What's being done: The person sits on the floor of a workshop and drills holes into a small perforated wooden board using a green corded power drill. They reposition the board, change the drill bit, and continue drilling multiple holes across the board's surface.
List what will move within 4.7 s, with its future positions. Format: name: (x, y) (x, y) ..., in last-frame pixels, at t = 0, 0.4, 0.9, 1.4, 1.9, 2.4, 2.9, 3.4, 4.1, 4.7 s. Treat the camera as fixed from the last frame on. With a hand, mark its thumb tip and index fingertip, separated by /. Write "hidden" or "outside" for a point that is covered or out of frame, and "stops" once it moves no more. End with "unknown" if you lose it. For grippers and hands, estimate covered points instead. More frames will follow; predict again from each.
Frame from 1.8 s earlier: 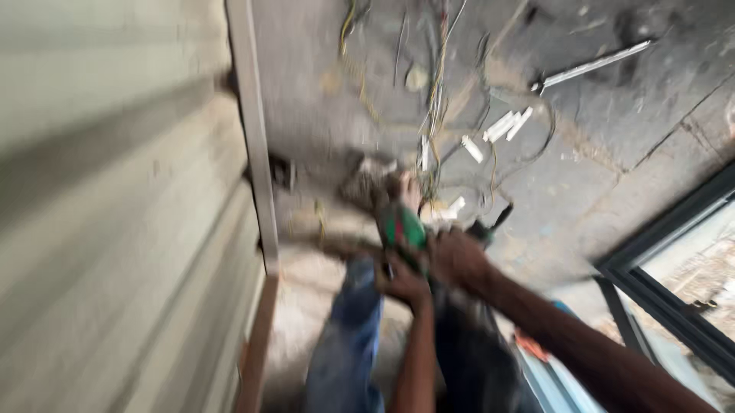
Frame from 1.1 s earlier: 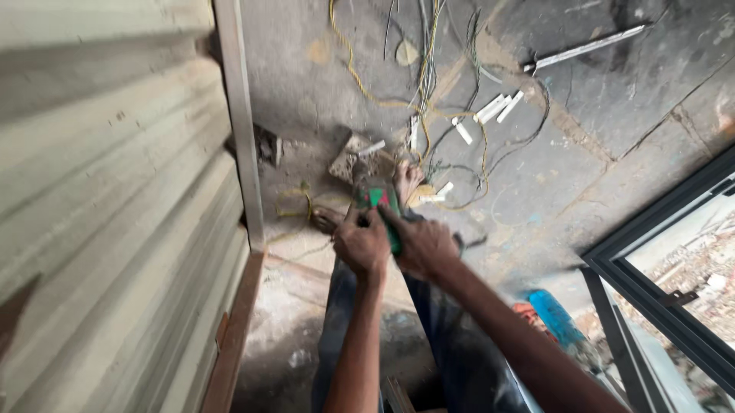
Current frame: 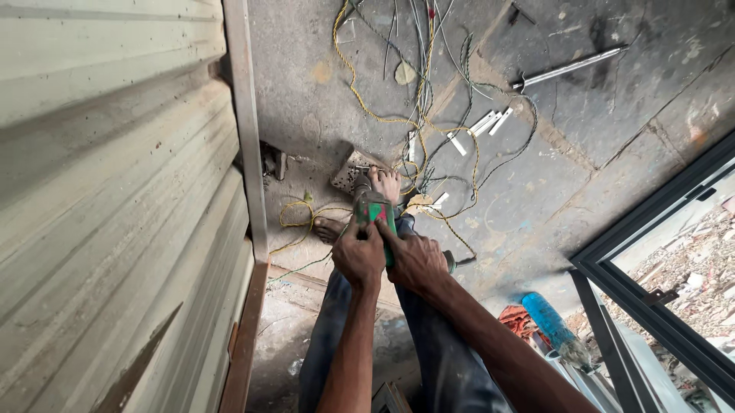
green corded power drill: (374, 215) (373, 212) (380, 210) (381, 211) (373, 211) (365, 233) (366, 312) (379, 316) (387, 317) (375, 322)
short silver metal strip: (370, 168) (370, 168) (370, 168) (370, 168) (370, 168) (370, 168) hidden hidden (382, 212) (472, 148)
left hand: (369, 221)/(362, 212) (367, 219)/(365, 221) (379, 217)/(371, 217) (375, 218)/(372, 219) (358, 215)/(342, 217) (367, 230)/(364, 235) (370, 314)/(362, 298) (386, 319)/(374, 308) (397, 318)/(382, 307) (384, 328)/(363, 304)
right hand: (394, 266)/(378, 217) (390, 262)/(379, 214) (393, 261)/(385, 214) (395, 257)/(383, 213) (390, 258)/(369, 211) (380, 278)/(363, 243) (395, 211)/(397, 192) (384, 181)/(381, 172) (385, 210)/(386, 205) (464, 143)/(467, 145)

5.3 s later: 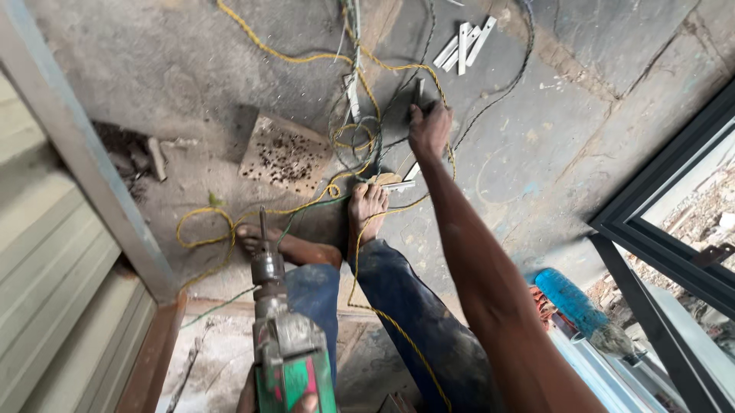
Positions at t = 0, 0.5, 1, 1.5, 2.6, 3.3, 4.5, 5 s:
green corded power drill: (293, 373) (332, 347) (329, 352) (329, 348) (317, 345) (270, 328) (268, 316) (294, 285)
short silver metal strip: (419, 95) (361, 174) (290, 146) stops
left hand: (308, 374)/(278, 335) (347, 353)/(321, 329) (342, 352)/(315, 332) (346, 349)/(314, 335) (331, 352)/(314, 337) (271, 335)/(278, 316) (273, 319)/(279, 307) (296, 290)/(301, 283)
right hand: (413, 88)/(433, 90) (358, 159)/(359, 160) (288, 160)/(302, 157) (288, 154)/(290, 148) (298, 208)/(312, 199) outside/(288, 332) (334, 406)/(287, 318) (343, 376)/(308, 289)

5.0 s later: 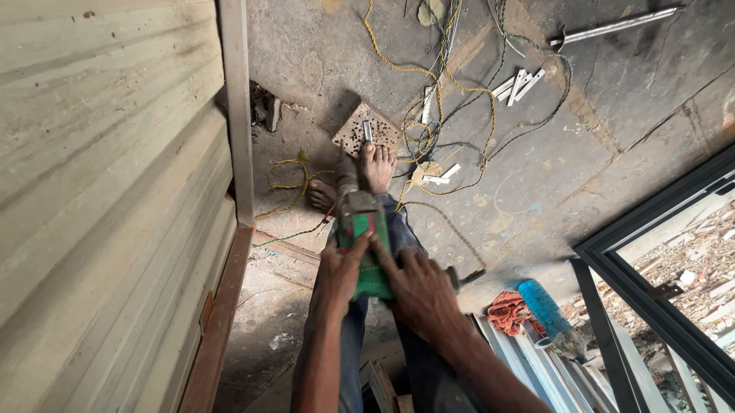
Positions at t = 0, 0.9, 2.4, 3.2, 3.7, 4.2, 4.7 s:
green corded power drill: (364, 232) (389, 207) (389, 184) (386, 178) stops
left hand: (368, 234)/(362, 234) (400, 208)/(381, 212) (391, 189)/(378, 183) (387, 183)/(374, 175) (385, 183)/(372, 177) (385, 184)/(371, 175) (387, 188)/(374, 181)
right hand: (385, 303)/(378, 235) (410, 275)/(412, 213) (400, 244)/(409, 184) (397, 240)/(404, 179) stops

